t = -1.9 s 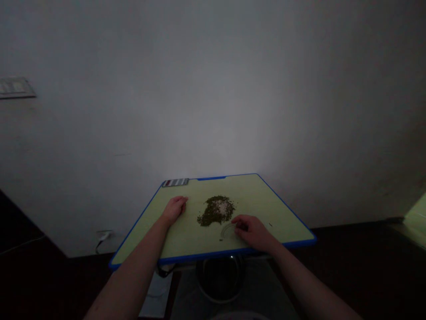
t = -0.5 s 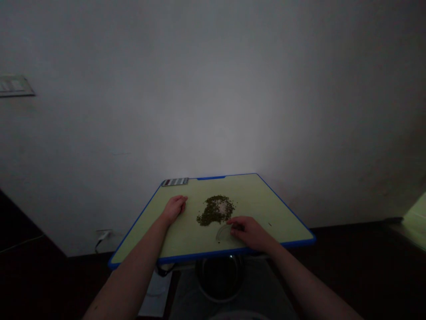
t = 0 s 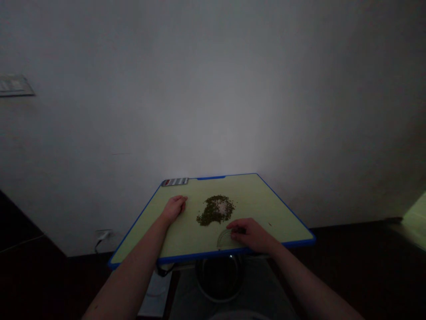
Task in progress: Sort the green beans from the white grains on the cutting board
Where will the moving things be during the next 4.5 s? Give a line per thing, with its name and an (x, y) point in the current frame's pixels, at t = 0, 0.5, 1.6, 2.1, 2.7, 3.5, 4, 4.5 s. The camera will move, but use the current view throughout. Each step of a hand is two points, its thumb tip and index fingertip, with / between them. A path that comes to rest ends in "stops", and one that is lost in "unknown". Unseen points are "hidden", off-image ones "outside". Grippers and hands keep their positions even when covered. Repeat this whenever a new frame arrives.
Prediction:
clear plastic protractor: (226, 238) (226, 239) (239, 215) (237, 215) (237, 215) (235, 217) (233, 220) (232, 224)
right hand: (233, 236)/(227, 230) (234, 236)/(228, 230) (245, 215)/(242, 209) (244, 216)/(241, 210) (244, 218)/(241, 212) (242, 217)/(239, 211) (242, 220)/(238, 214) (242, 224)/(237, 219)

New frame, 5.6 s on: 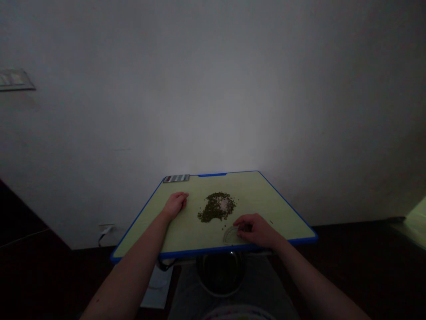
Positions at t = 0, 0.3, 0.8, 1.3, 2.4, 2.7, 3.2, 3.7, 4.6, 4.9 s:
clear plastic protractor: (232, 234) (230, 227) (228, 221) (223, 234) (226, 234) (231, 217) (226, 227) (226, 234) (226, 231) (235, 216)
right hand: (240, 233)/(235, 227) (239, 229)/(234, 222) (237, 222)/(232, 216) (232, 230)/(225, 225) (234, 231)/(228, 225) (239, 218)/(235, 211) (235, 225)/(229, 219) (234, 231)/(228, 225) (235, 228)/(229, 222) (243, 216)/(239, 212)

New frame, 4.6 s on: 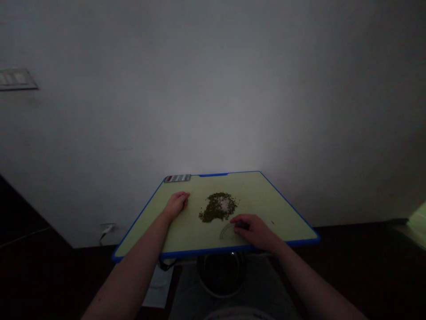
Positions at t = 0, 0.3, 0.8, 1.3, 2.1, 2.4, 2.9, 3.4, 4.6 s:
clear plastic protractor: (228, 232) (237, 217) (235, 212) (231, 216) (229, 224) (230, 227) (230, 236) (229, 227) (217, 236)
right hand: (237, 229)/(231, 222) (245, 217)/(241, 212) (241, 214)/(237, 209) (238, 215)/(234, 210) (239, 223)/(233, 217) (240, 226)/(233, 221) (238, 233)/(232, 229) (239, 226)/(233, 221) (225, 233)/(219, 228)

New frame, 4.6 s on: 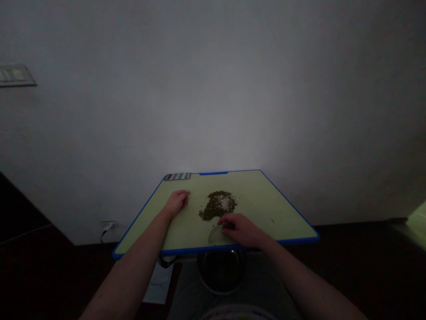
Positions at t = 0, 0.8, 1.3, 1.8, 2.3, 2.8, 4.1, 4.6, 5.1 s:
clear plastic protractor: (217, 235) (225, 216) (210, 225) (210, 233) (211, 235) (215, 236) (233, 215) (229, 213) (219, 212)
right hand: (225, 231)/(219, 227) (231, 217)/(227, 212) (218, 221)/(211, 216) (217, 228)/(210, 224) (218, 231)/(210, 226) (222, 231)/(216, 227) (241, 217)/(237, 211) (235, 215)/(231, 209) (227, 214)/(222, 208)

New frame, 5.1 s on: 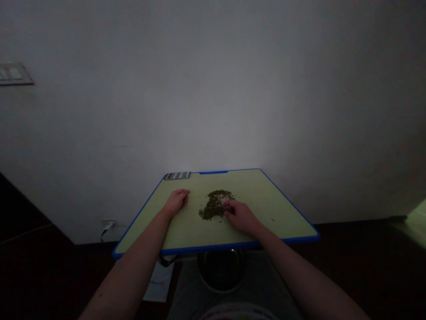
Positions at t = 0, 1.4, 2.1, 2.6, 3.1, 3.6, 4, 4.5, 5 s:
clear plastic protractor: (220, 211) (226, 231) (228, 234) (226, 222) (213, 216) (208, 226) (213, 229) (218, 234) (221, 234)
right hand: (227, 213)/(223, 207) (235, 228)/(229, 223) (236, 231)/(231, 225) (234, 222)/(230, 216) (221, 214)/(216, 210) (215, 221)/(208, 217) (220, 225)/(213, 221) (226, 229)/(220, 225) (229, 230)/(223, 225)

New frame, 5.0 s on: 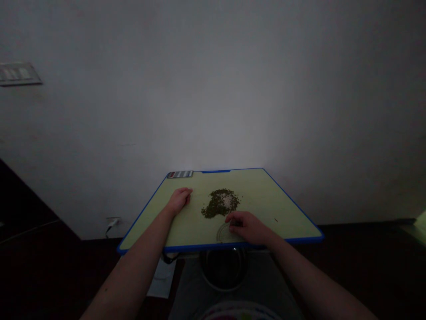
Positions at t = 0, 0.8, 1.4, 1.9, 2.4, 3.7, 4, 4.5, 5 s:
clear plastic protractor: (224, 233) (230, 225) (234, 208) (232, 208) (232, 208) (230, 215) (229, 217) (230, 222) (229, 229)
right hand: (232, 229)/(226, 225) (239, 223)/(234, 218) (241, 210)/(237, 206) (240, 211)/(235, 206) (239, 212)/(235, 207) (239, 215)/(234, 210) (237, 216)/(232, 211) (240, 220)/(234, 215) (237, 226)/(231, 221)

